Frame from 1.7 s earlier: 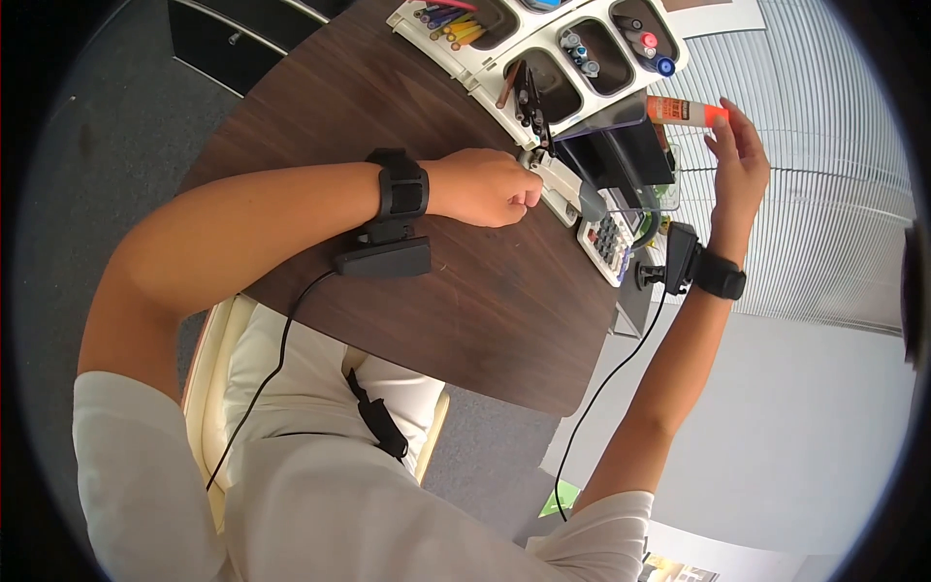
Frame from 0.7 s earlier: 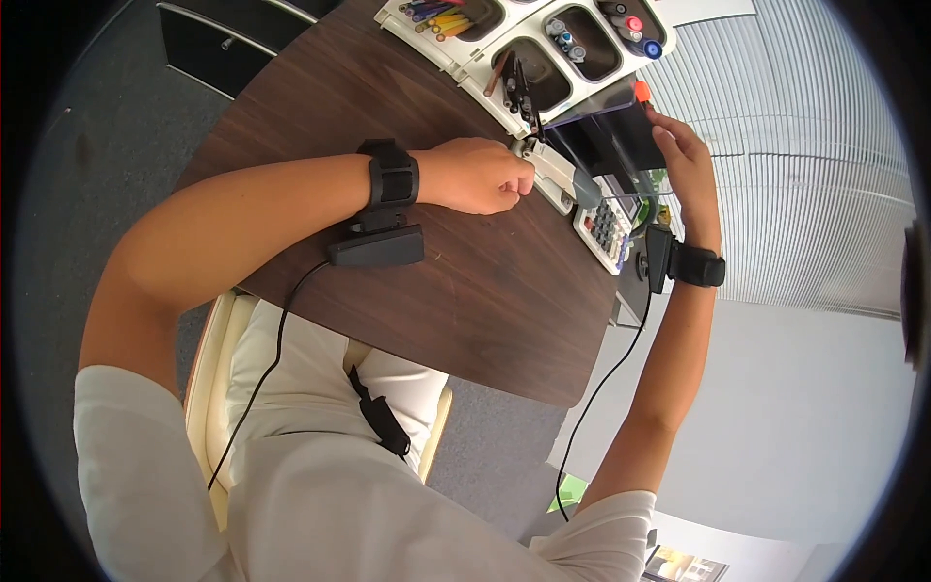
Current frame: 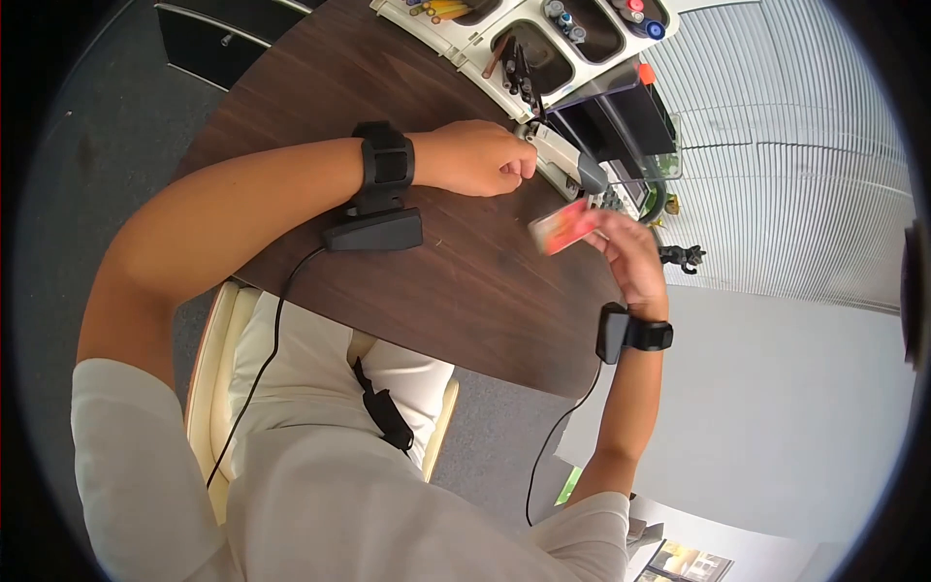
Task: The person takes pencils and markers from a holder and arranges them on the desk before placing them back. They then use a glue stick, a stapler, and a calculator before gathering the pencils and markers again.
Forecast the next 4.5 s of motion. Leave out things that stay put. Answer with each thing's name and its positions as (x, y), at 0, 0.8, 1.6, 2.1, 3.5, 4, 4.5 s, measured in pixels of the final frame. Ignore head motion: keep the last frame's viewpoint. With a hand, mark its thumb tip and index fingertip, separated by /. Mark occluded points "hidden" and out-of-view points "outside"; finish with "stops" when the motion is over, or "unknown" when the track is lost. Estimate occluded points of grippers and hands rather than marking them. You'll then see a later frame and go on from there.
small red box: (561, 227) (680, 112) (680, 106) stops
right hand: (601, 221)/(581, 219) (705, 130)/(695, 119) (696, 100)/(700, 109) (693, 118)/(698, 96) (698, 116)/(694, 93) (699, 105)/(693, 89) (692, 100)/(690, 89)

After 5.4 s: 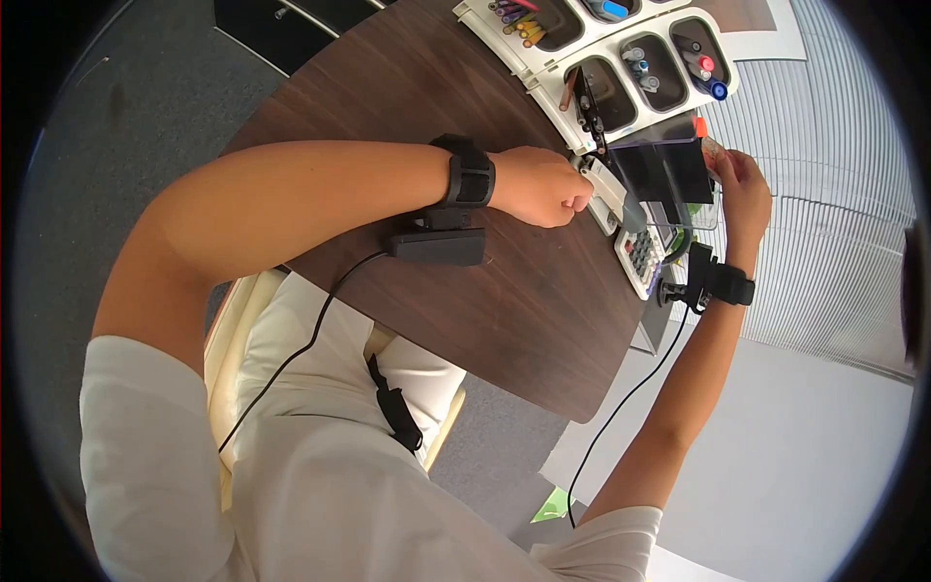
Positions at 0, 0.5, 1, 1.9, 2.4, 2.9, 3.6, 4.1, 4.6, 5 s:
right hand: (723, 155)/(730, 151) (727, 156)/(732, 151) (727, 156)/(731, 151) (723, 155)/(731, 148) (727, 157)/(736, 146) (721, 160)/(725, 140) (722, 161)/(721, 140) stops

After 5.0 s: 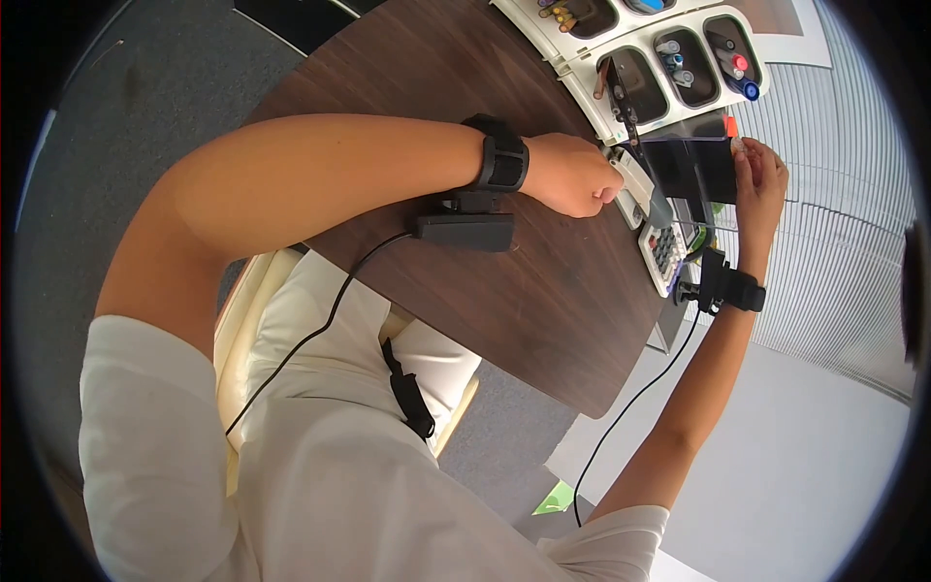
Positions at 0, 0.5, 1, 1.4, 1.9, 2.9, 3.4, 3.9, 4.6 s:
right hand: (739, 152)/(744, 137) (738, 149)/(743, 138) (736, 146)/(741, 139) (737, 145)/(741, 140) (739, 145)/(741, 140) (743, 184)/(743, 138) (738, 163)/(745, 122) (747, 147)/(756, 119) (746, 160)/(748, 155)

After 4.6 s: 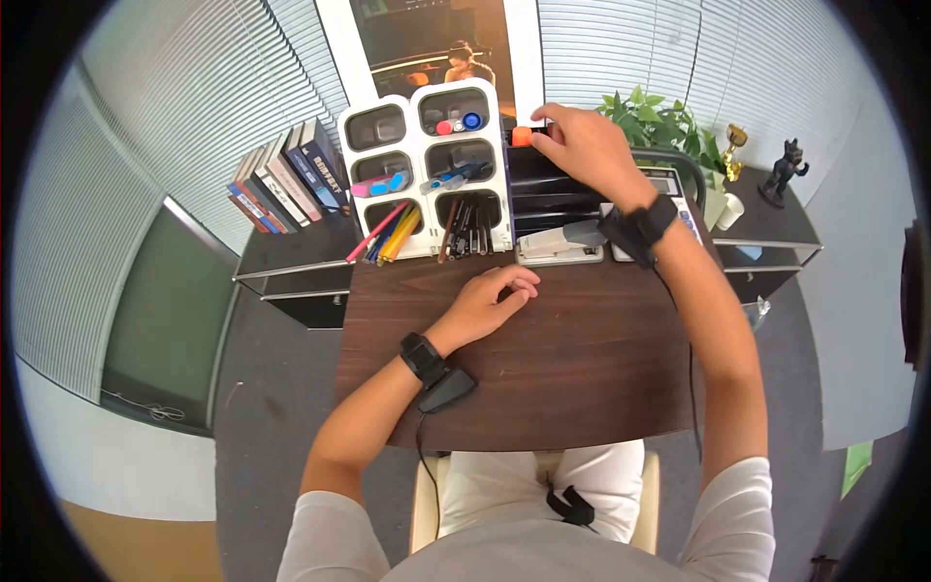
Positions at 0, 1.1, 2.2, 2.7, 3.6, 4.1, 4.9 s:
glue bottle with orange cap: (521, 137) (550, 310) (544, 341) (540, 328) (567, 116) (521, 137) (521, 137)
gray and white stapler: (560, 243) (560, 243) (560, 243) (560, 243) (560, 243) (560, 243) (566, 280)
left hand: (526, 293)/(536, 279) (529, 283)/(540, 274) (524, 278)/(537, 284) (526, 282)/(537, 284) (523, 287)/(536, 285) (525, 290)/(536, 286) (509, 270)/(519, 277)
right hand: (541, 136)/(546, 125) (576, 269)/(574, 277) (571, 294)/(586, 323) (570, 297)/(585, 316) (584, 104)/(586, 108) (561, 182)/(559, 167) (580, 285)/(582, 255)

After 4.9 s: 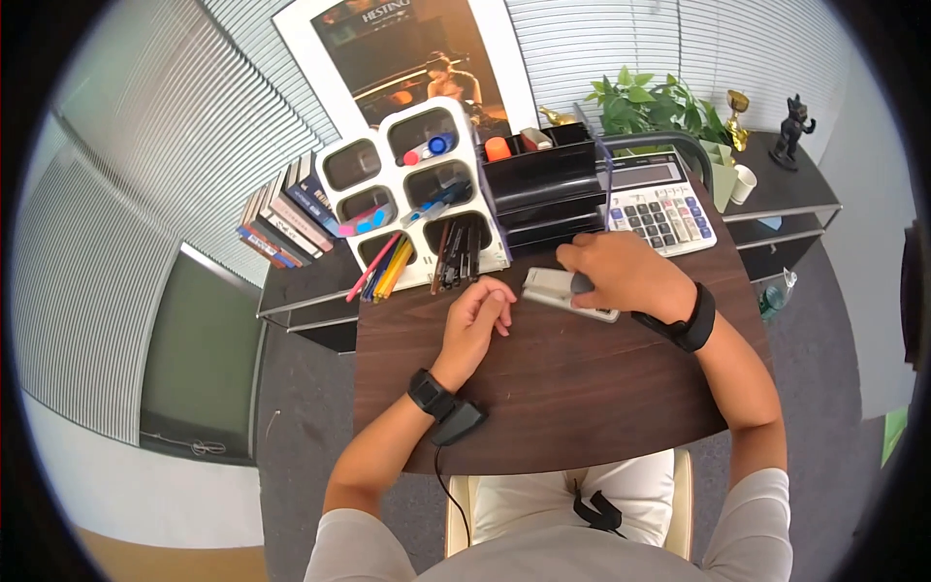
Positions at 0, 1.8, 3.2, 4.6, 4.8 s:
gray and white stapler: (567, 292) (551, 338) stops
left hand: (501, 294)/(514, 298) (543, 330)/(546, 290) stops
right hand: (579, 299)/(577, 268) (547, 352)/(551, 322) (545, 352)/(549, 321) unknown

